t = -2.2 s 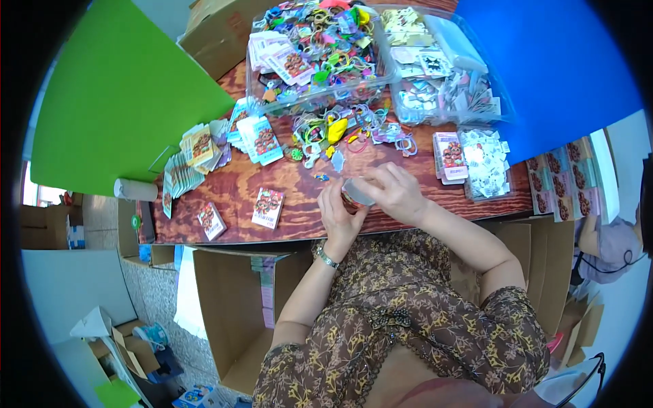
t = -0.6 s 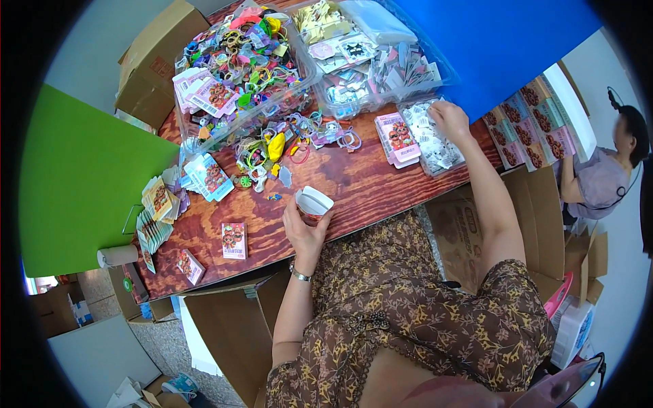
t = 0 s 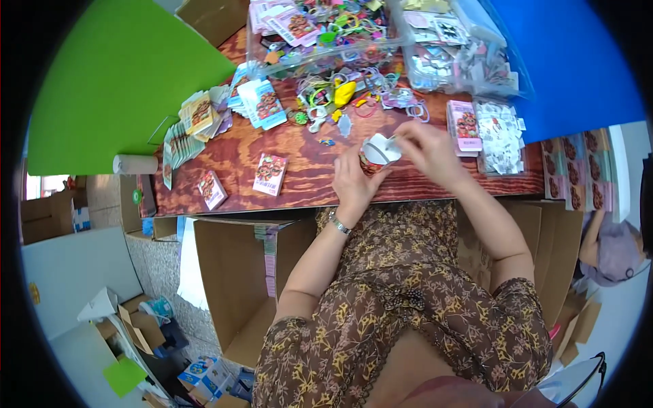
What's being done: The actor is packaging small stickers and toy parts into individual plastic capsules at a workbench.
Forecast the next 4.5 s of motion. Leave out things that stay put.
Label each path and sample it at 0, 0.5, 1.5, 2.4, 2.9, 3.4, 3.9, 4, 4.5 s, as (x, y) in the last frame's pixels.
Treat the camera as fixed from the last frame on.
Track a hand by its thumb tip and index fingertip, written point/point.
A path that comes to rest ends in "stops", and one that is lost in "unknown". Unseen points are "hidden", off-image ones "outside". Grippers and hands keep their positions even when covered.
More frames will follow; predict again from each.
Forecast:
pink cartoon-printed small box: (377, 156) (359, 165) (350, 170) (350, 160) (343, 156) (362, 163) (367, 162) (366, 163) (361, 165)
pink toy ring with pale charm: (365, 107) (365, 107) (378, 123) (355, 140) hidden hidden hidden hidden hidden
left hand: (387, 172)/(362, 144) (374, 175)/(344, 151) (367, 179)/(333, 155) (367, 169)/(332, 147) (370, 162)/(326, 144) (363, 180)/(348, 158) (360, 178)/(358, 168) (360, 178)/(358, 168) (358, 174)/(349, 164)
right hand: (402, 141)/(403, 133) (363, 128)/(361, 119) (375, 129)/(385, 105) (364, 152)/(352, 135) (368, 160)/(360, 145) (380, 161)/(371, 154) (379, 142)/(371, 143) (375, 143)/(369, 147) (380, 164)/(368, 161)

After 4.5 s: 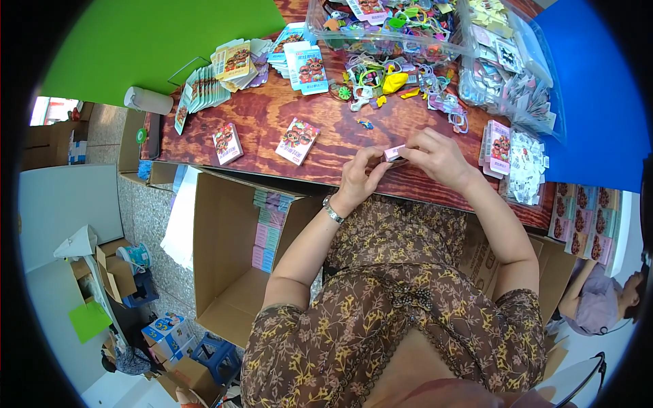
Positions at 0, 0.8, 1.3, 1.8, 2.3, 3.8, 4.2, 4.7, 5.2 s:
pink cartoon-printed small box: (396, 155) (403, 155) (402, 157) (395, 155) (323, 148) (320, 152) stops
pink cartoon-printed small box: (499, 148) (499, 148) (499, 148) (499, 148) (496, 147) (427, 158) (427, 159) (429, 156) (415, 149)
pink card packet: hidden hidden hidden hidden hidden hidden hidden (508, 85) (434, 154)
left hand: (387, 164)/(381, 151) (391, 166)/(391, 155) (393, 167)/(391, 156) (398, 169)/(391, 145) (342, 155)/(326, 128) (415, 176)/(408, 139) (415, 177)/(415, 144) (416, 171)/(416, 134) (408, 165)/(403, 126)
right hand: (414, 160)/(403, 153) (415, 161)/(411, 146) (418, 162)/(417, 153) (408, 155)/(407, 146) (501, 174)/(489, 144) (502, 88)/(500, 79) (486, 88)/(490, 72) (519, 85)/(519, 74) (457, 145)/(456, 138)

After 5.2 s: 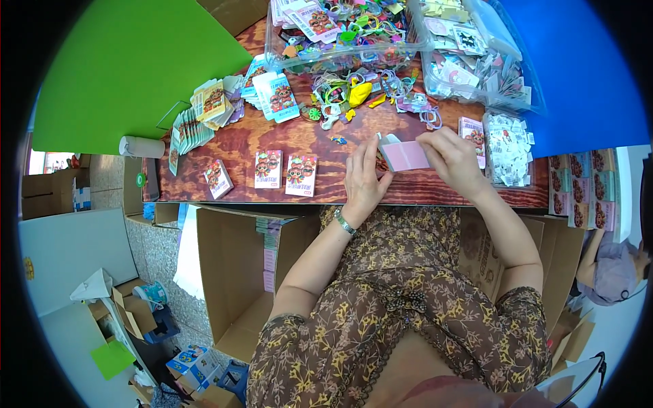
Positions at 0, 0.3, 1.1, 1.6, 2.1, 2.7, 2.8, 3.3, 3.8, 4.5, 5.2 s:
pink cartoon-printed small box: (386, 155) (384, 156) (378, 161) (390, 165) (407, 169) (408, 168) (406, 167) (405, 167) (406, 167) (383, 166) (380, 162)
pink card packet: (406, 156) (405, 150) (397, 158) (395, 163) (403, 164) (399, 168) (397, 168) (397, 168) (399, 167) hidden hidden
small red and white sticker: hidden hidden hidden hidden hidden (502, 133) (505, 132) (502, 135) (520, 134) (388, 148) hidden
lilac toy ring: hidden hidden hidden hidden hidden hidden (431, 118) (431, 118) (431, 118) (431, 118) (418, 120)
left hand: (389, 172)/(374, 135) (385, 171)/(371, 136) (375, 174)/(365, 144) (377, 176)/(374, 146) (393, 182)/(390, 149) (393, 182)/(395, 153) (392, 182)/(392, 153) (394, 181)/(393, 151) (395, 180)/(394, 149) (389, 180)/(378, 145) (385, 176)/(370, 143)
right hand: (427, 143)/(424, 136) (426, 140)/(422, 132) (415, 151)/(408, 143) (413, 160)/(401, 147) (417, 168)/(408, 153) (500, 135)/(510, 133) (506, 133)/(513, 131) (494, 152)/(499, 150) (520, 136)/(519, 137) (396, 167)/(390, 156) (429, 124)/(423, 115)

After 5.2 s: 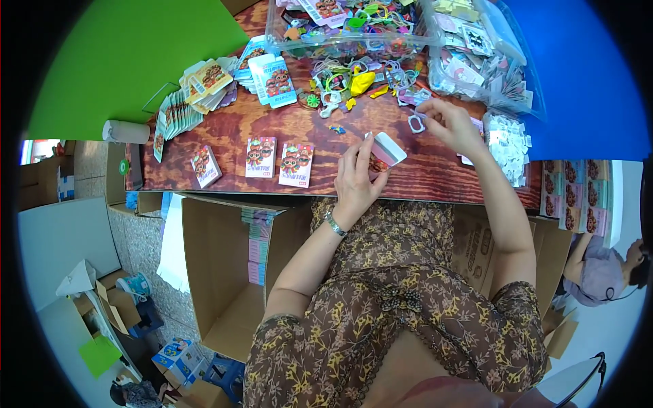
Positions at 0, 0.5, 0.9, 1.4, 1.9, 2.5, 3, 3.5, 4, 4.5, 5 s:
pink cartoon-printed small box: (384, 155) (376, 155) (375, 153) (376, 151) (378, 153) (376, 152) (376, 153) (366, 151) (364, 151) (383, 158) (391, 164)
lilac toy ring: (418, 114) (376, 140) (375, 143) hidden hidden hidden hidden hidden hidden hidden hidden
white square toy ring: (416, 124) (416, 124) (412, 125) (409, 125) (407, 125) (403, 136) (401, 140) hidden hidden hidden hidden
left hand: (382, 169)/(370, 135) (381, 168)/(363, 133) (380, 169)/(361, 133) (379, 168)/(360, 133) (381, 168)/(356, 133) (381, 167)/(352, 133) (381, 168)/(351, 133) (381, 166)/(346, 132) (382, 163)/(349, 139) (377, 175)/(372, 152) (379, 172)/(381, 160)
right hand: (430, 119)/(424, 110) (390, 148)/(380, 136) (389, 143)/(381, 129) (394, 146)/(388, 134) (424, 136)/(413, 121) (403, 127)/(403, 121) (408, 136)/(400, 129) (385, 154)/(381, 144) (383, 165)/(386, 146) (399, 163)/(396, 155) (398, 155)/(394, 155)

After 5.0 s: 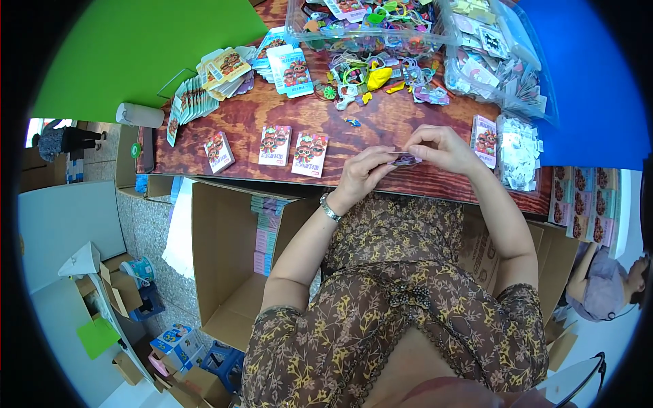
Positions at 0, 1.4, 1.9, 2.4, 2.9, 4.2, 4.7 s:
pink cartoon-printed small box: (310, 154) (310, 154) (299, 154) (266, 153) stops
pink cartoon-printed small box: (404, 159) (404, 158) (345, 157) (299, 155) stops
pink cartoon-printed small box: (485, 141) (485, 141) (485, 141) (483, 143) (432, 162) (412, 159) (410, 145)
white and pink card packet: hidden hidden hidden hidden hidden (467, 65) (427, 131)
left hand: (392, 167)/(394, 155) (396, 170)/(397, 157) (350, 163)/(337, 133) (345, 156)/(336, 128) (402, 180)/(416, 155) (414, 176)/(397, 132) (407, 163)/(394, 123)
right hand: (411, 151)/(407, 150) (418, 164)/(415, 153) (388, 157)/(385, 141) (469, 149)/(478, 112) (435, 155)/(431, 132) (471, 70)/(466, 57) (447, 140)/(448, 125)

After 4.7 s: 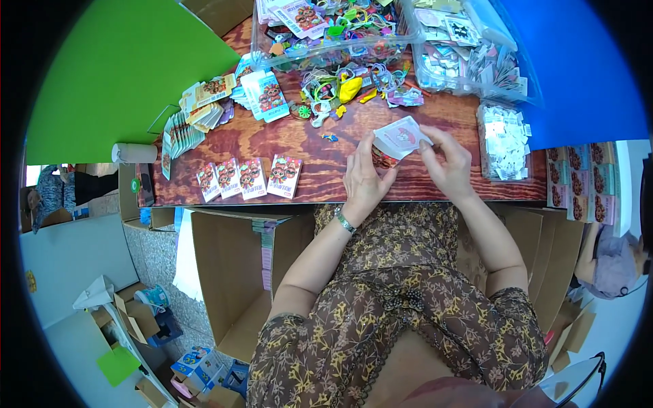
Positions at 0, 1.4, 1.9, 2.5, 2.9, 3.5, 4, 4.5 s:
pink cartoon-printed small box: (387, 153) (394, 160) (394, 160) (395, 160) (395, 159) (394, 159) (397, 159) (402, 156)
white and pink card packet: (402, 136) (390, 156) stops
left hand: (391, 170)/(370, 133) (391, 172)/(375, 137) (391, 173)/(374, 137) (392, 173)/(375, 137) (392, 173)/(375, 137) (392, 173)/(374, 137) (393, 173)/(377, 136) (396, 171)/(385, 136)
right hand: (424, 142)/(423, 126) (496, 136)/(504, 134) (511, 126)/(517, 132) (515, 128)/(517, 125) (504, 133)/(509, 127) (508, 134)/(510, 129) (507, 140)/(510, 142) (504, 127)/(505, 130)

